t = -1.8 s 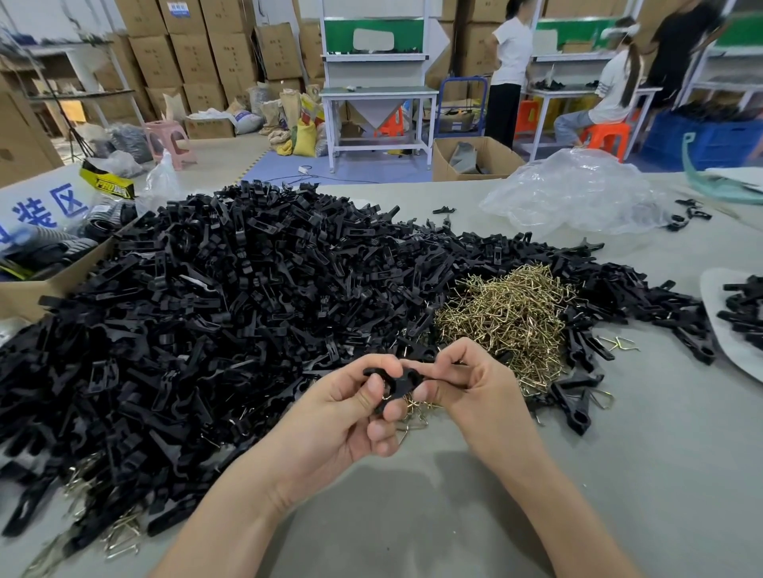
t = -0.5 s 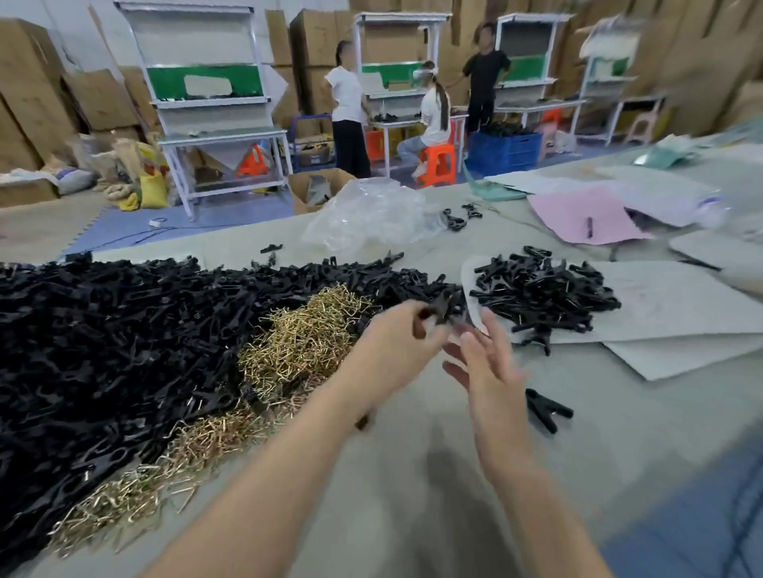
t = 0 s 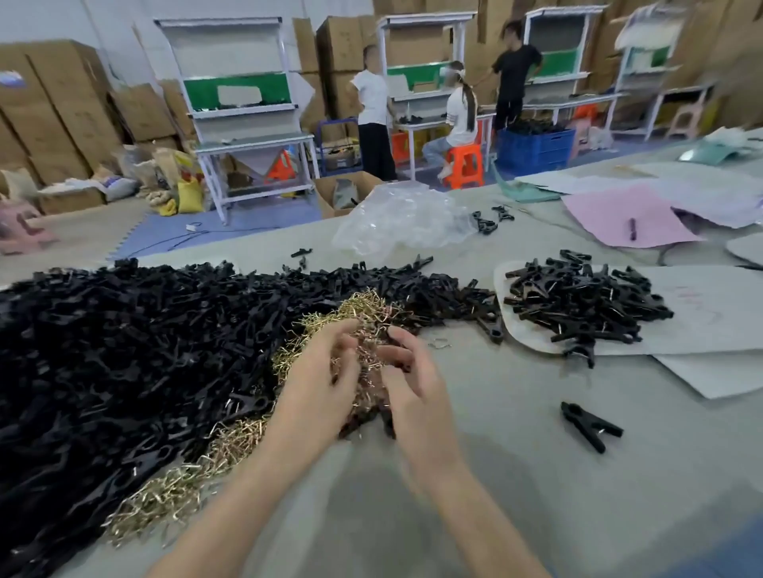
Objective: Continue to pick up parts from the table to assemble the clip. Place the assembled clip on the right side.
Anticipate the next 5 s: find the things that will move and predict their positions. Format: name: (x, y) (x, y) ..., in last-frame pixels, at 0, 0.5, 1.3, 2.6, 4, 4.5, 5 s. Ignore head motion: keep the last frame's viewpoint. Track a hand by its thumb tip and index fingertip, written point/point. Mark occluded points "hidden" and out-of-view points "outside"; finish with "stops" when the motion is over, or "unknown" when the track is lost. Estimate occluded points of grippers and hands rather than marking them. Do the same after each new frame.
black plastic clip half: hidden hidden (163, 407) (142, 410) (166, 420) (177, 408) (185, 415)
black plastic clip half: hidden hidden (217, 393) (214, 395) (215, 399) (204, 410) (197, 418)
left hand: (352, 349)/(362, 322) (169, 457)/(146, 443) (144, 424)/(148, 406) (131, 406)/(131, 382) (164, 420)/(165, 396) (178, 424)/(171, 394) (178, 428)/(184, 405)
right hand: (386, 368)/(384, 330) (227, 408)/(203, 381) (236, 400)/(207, 381) (217, 398)/(210, 387) (212, 407)/(195, 395) (199, 420)/(192, 400) (192, 425)/(187, 405)

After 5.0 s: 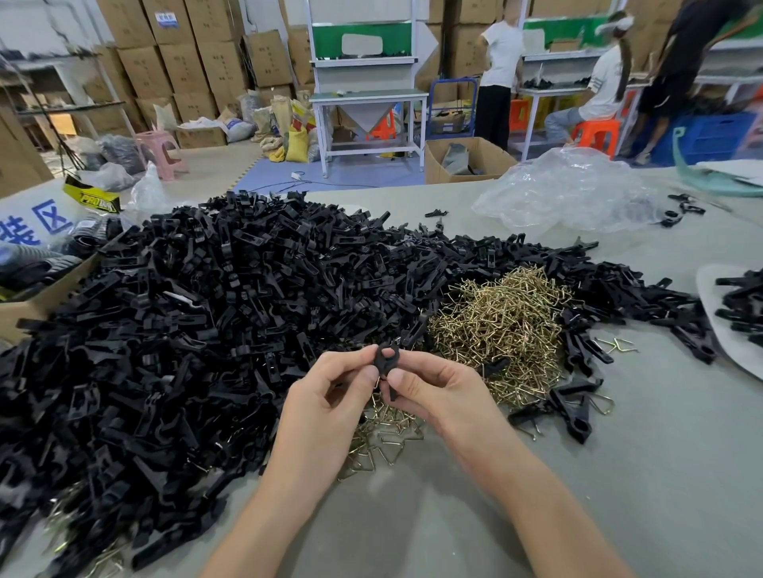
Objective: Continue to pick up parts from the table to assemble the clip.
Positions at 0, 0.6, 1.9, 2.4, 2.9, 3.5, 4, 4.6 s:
black plastic clip half: (380, 362) (415, 339) (412, 340) (399, 344) (387, 353) (390, 355) (422, 380) (428, 388)
black plastic clip half: (391, 368) (422, 352) (422, 353) (408, 357) (394, 364) (409, 359) (431, 378) (435, 388)
brass wire spring: hidden hidden (373, 372) (382, 367) (376, 378) (397, 374) hidden hidden
left hand: (372, 373)/(384, 352) (364, 376)/(369, 361) (361, 369)/(372, 353) (372, 365)/(385, 366) (367, 367)/(363, 355) (396, 379)/(395, 353) (422, 407)/(423, 383) (416, 427)/(424, 403)
right hand: (387, 374)/(377, 352) (429, 344)/(414, 326) (430, 338)/(412, 323) (417, 344)/(398, 330) (403, 354)/(387, 338) (411, 348)/(383, 344) (427, 342)/(416, 360) (425, 361)/(420, 369)

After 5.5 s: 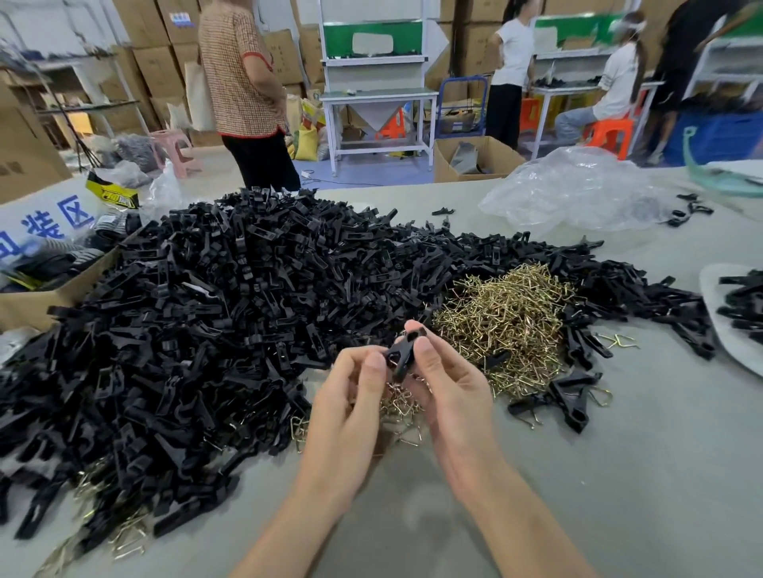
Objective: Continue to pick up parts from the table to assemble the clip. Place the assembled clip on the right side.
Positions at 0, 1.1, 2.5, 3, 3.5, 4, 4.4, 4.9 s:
black plastic clip half: (398, 352) (621, 336) hidden hidden hidden hidden hidden hidden
black plastic clip half: (405, 358) (632, 344) hidden hidden hidden hidden hidden hidden
black plastic clip half: hidden hidden (415, 353) (414, 352) (388, 325) (423, 320) (416, 323) (407, 331)
left hand: (385, 356)/(397, 360) (635, 350)/(626, 305) (370, 349)/(374, 333) (367, 344)/(369, 331) (385, 343)/(384, 313) (367, 367)/(365, 355) (355, 337)/(365, 329) (355, 328)/(369, 318)
right hand: (413, 346)/(400, 326) (673, 400)/(672, 370) (395, 348)/(395, 346) (402, 348)/(391, 333) (390, 328)/(376, 325) (431, 308)/(435, 317) (417, 326)/(407, 310) (403, 323)/(391, 312)

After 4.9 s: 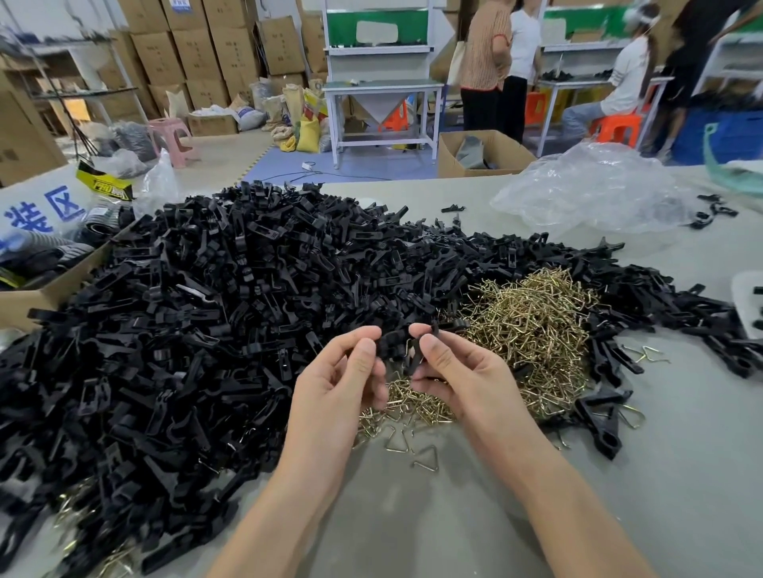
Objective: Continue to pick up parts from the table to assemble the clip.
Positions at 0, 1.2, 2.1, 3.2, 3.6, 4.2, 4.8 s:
black plastic clip half: (426, 347) (417, 351) (412, 354) (446, 335) (422, 348) (437, 340) (433, 350)
black plastic clip half: (387, 343) (382, 337) (400, 345) (437, 326) (410, 337) (422, 330) (416, 343)
brass wire spring: hidden hidden hidden hidden (392, 363) (398, 361) (415, 367)
left hand: (368, 342)/(384, 331) (375, 352)/(385, 321) (391, 358)/(404, 335) (383, 355)/(396, 347) (378, 350)/(391, 341) (367, 354)/(378, 346) (403, 377)/(428, 383)
right hand: (423, 338)/(407, 324) (416, 357)/(408, 322) (407, 363)/(409, 320) (453, 331)/(448, 316) (431, 343)/(425, 322) (445, 331)/(430, 319) (434, 338)/(407, 326)

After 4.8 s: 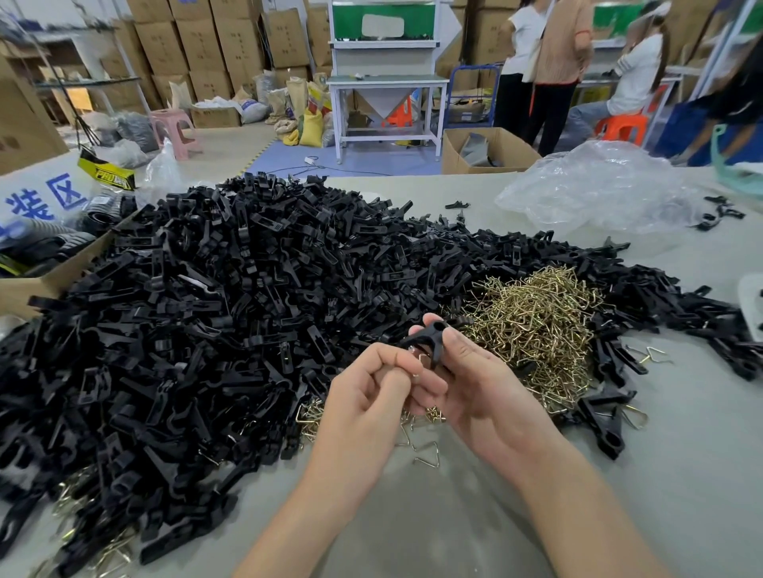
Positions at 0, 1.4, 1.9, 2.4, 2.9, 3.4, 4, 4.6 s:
black plastic clip half: (436, 346) (451, 366) (445, 368) (443, 372) (412, 349) (455, 361) hidden hidden
black plastic clip half: (420, 338) (439, 370) (432, 371) (430, 374) (400, 342) (443, 356) hidden hidden
left hand: (407, 373)/(432, 379) (445, 392)/(453, 368) (431, 388)/(445, 381) (415, 393)/(428, 389) (396, 351)/(400, 347) (464, 409)/(442, 361) outside (380, 400)/(349, 369)
right hand: (438, 334)/(410, 321) (437, 338)/(430, 349) (433, 341)/(425, 349) (438, 347)/(425, 362) (418, 333)/(399, 324) (452, 359)/(441, 329) outside (466, 376)/(453, 335)

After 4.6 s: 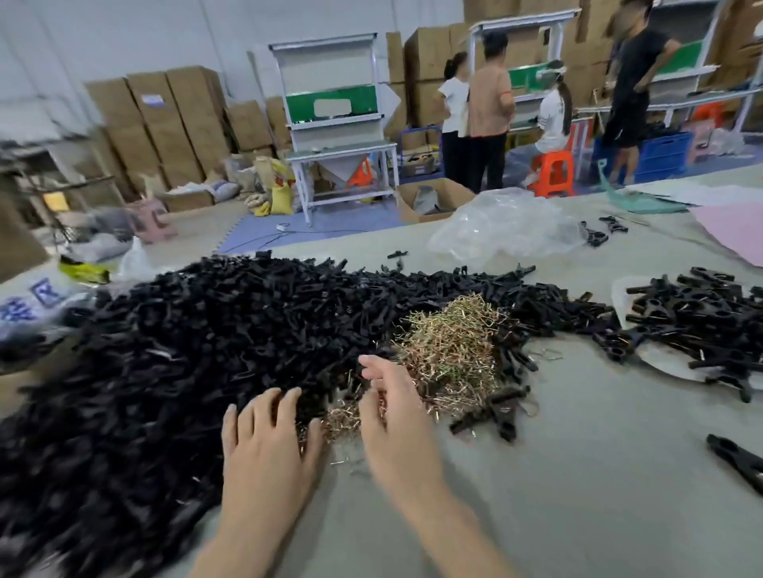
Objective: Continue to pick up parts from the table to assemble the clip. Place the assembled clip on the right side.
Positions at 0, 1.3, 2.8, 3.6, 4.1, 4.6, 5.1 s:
black plastic clip half: hidden hidden (271, 336) (310, 394) (302, 369) (296, 359) (307, 372)
left hand: (311, 424)/(290, 405) (309, 396)/(295, 388) (286, 331)/(272, 328) (318, 386)/(312, 367) (290, 424)/(298, 358) (295, 372)/(295, 344) (300, 377)/(321, 368)
right hand: (368, 390)/(354, 360) (339, 391)/(332, 377) (404, 344)/(386, 328) (343, 362)/(338, 351) (361, 355)/(349, 343) (343, 369)/(338, 342) (331, 376)/(327, 348)

